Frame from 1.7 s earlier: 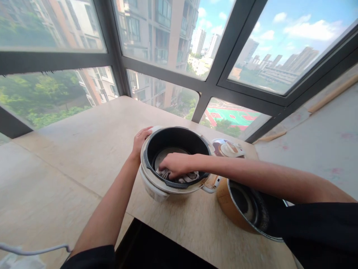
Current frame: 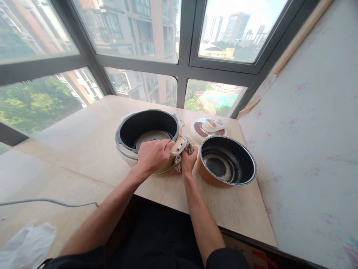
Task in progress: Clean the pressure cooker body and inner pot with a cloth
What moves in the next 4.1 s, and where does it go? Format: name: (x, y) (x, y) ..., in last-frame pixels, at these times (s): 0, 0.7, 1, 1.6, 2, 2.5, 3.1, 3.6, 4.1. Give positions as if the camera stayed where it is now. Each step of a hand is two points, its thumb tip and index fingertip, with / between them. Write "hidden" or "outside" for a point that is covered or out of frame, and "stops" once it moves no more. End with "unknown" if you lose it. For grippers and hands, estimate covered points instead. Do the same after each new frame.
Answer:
beige patterned cloth: (183, 155) (135, 179) (155, 178) (185, 157) (188, 153) (185, 154) (188, 153) (191, 153) (195, 174)
pressure cooker body: (149, 140) (149, 141) (148, 139) (148, 142) (153, 142) (151, 145) (149, 143) (150, 146) (147, 148)
left hand: (172, 144)/(167, 148) (172, 135)/(172, 150) (179, 147)/(169, 149) (182, 149)/(178, 139) (175, 160)/(171, 148) (151, 173)/(160, 155) (178, 154)/(172, 142) (171, 163)/(171, 148) (150, 162)/(154, 156)
right hand: (184, 148)/(189, 144) (138, 183)/(134, 180) (160, 179)/(163, 174) (185, 151)/(190, 147) (187, 151)/(191, 145) (185, 146)/(189, 141) (172, 169)/(180, 161) (185, 152)/(196, 144) (196, 167)/(203, 156)

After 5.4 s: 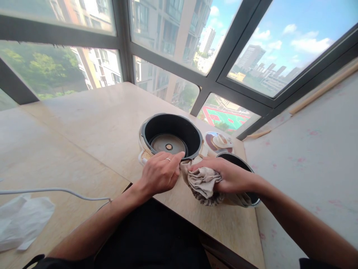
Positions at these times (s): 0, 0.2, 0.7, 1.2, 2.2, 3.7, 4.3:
beige patterned cloth: (204, 184) (207, 207) (212, 189) (178, 174) (187, 163) (190, 160) (190, 156)
pressure cooker body: (171, 145) (171, 144) (169, 143) (165, 143) (166, 139) (162, 143) (163, 140)
left hand: (177, 164)/(184, 154) (179, 165)/(184, 154) (163, 157)/(171, 154) (151, 147)/(156, 148) (192, 150)/(186, 147) (181, 161)/(171, 157) (172, 158)/(167, 155)
right hand: (209, 184)/(192, 179) (219, 201)/(196, 196) (220, 188)/(222, 173) (178, 173)/(194, 165) (180, 162)/(193, 157) (188, 155)/(197, 149) (187, 151)/(195, 145)

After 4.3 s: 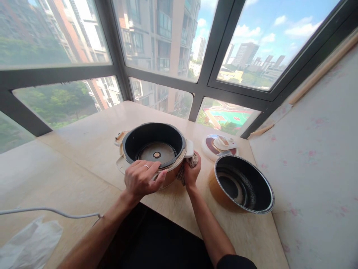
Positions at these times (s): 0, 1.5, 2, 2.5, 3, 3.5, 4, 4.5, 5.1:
beige patterned cloth: (189, 164) (164, 174) (153, 184) (161, 192) (194, 163) (191, 158) (184, 169) (186, 168) (182, 165)
pressure cooker body: (155, 153) (154, 149) (154, 148) (155, 147) stops
left hand: (165, 170)/(161, 167) (116, 152)/(140, 147) (131, 154)/(145, 153) (137, 155)/(147, 155) (140, 154)/(148, 155) stops
right hand: (185, 160)/(193, 152) (169, 177)/(167, 164) (157, 184)/(151, 182) (166, 189)/(158, 187) (197, 164)/(195, 155) (194, 160)/(192, 153) (190, 166)/(184, 164) (192, 169)/(180, 160) (187, 165)/(176, 163)

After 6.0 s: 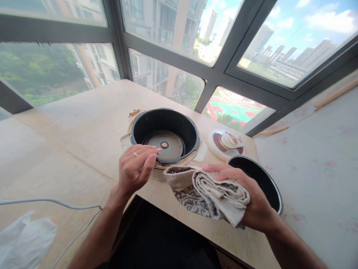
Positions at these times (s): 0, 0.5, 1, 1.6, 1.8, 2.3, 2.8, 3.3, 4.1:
beige patterned cloth: (208, 193) (235, 206) (223, 204) (218, 190) (224, 180) (208, 168) (210, 177) (208, 174) (189, 190)
left hand: (153, 157)/(161, 155) (193, 199)/(191, 183) (204, 173)/(206, 172) (197, 167)/(202, 164) (199, 175)/(200, 172) (165, 182)/(173, 181) (144, 171)/(151, 167) (137, 157)/(142, 153) (135, 151)/(138, 146)
right hand: (215, 203)/(217, 184) (252, 212)/(259, 200) (223, 211)/(231, 188) (212, 183)/(208, 176) (220, 173)/(210, 169) (210, 164)/(202, 163) (211, 171)/(204, 170) (214, 174)/(202, 168) (192, 192)/(185, 181)

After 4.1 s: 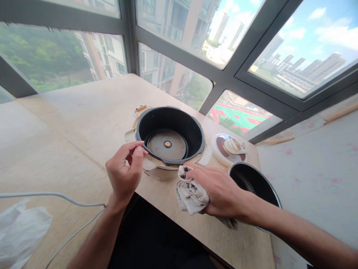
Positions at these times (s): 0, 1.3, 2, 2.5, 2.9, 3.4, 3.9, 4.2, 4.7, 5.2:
beige patterned cloth: (192, 194) (219, 187) (202, 184) (208, 180) (214, 173) (217, 170) (217, 156) (221, 157) (211, 185) (213, 166)
left hand: (140, 148)/(143, 143) (139, 150)/(142, 144) (145, 152)/(128, 141) (145, 150)/(127, 137) (145, 150)/(124, 136) (144, 148)/(123, 134) (138, 141)/(123, 126) (137, 138)/(126, 122) (141, 128)/(138, 114) (143, 123)/(144, 110)
right hand: (194, 196)/(188, 184) (222, 184)/(217, 176) (203, 179)/(198, 177) (213, 179)/(203, 171) (215, 174)/(202, 165) (218, 168)/(210, 165) (219, 151)/(213, 150) (223, 157)/(210, 140) (212, 176)/(201, 172) (214, 160)/(209, 160)

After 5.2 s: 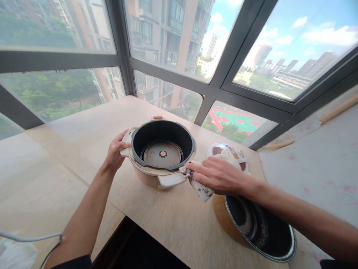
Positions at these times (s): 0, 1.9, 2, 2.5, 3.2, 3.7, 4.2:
beige patterned cloth: (201, 184) (221, 167) (228, 171) (242, 190) outside outside (289, 248)
left hand: (131, 143)/(134, 131) (129, 145)/(131, 132) (127, 146)/(129, 133) (135, 159)/(126, 144) (224, 229)/(226, 214) outside/(286, 241) outside/(265, 208)
right hand: (200, 177)/(198, 177) (221, 169)/(217, 155) (227, 170)/(225, 153) (240, 178)/(244, 163) (331, 262)/(321, 229) outside/(323, 245) outside/(294, 223)

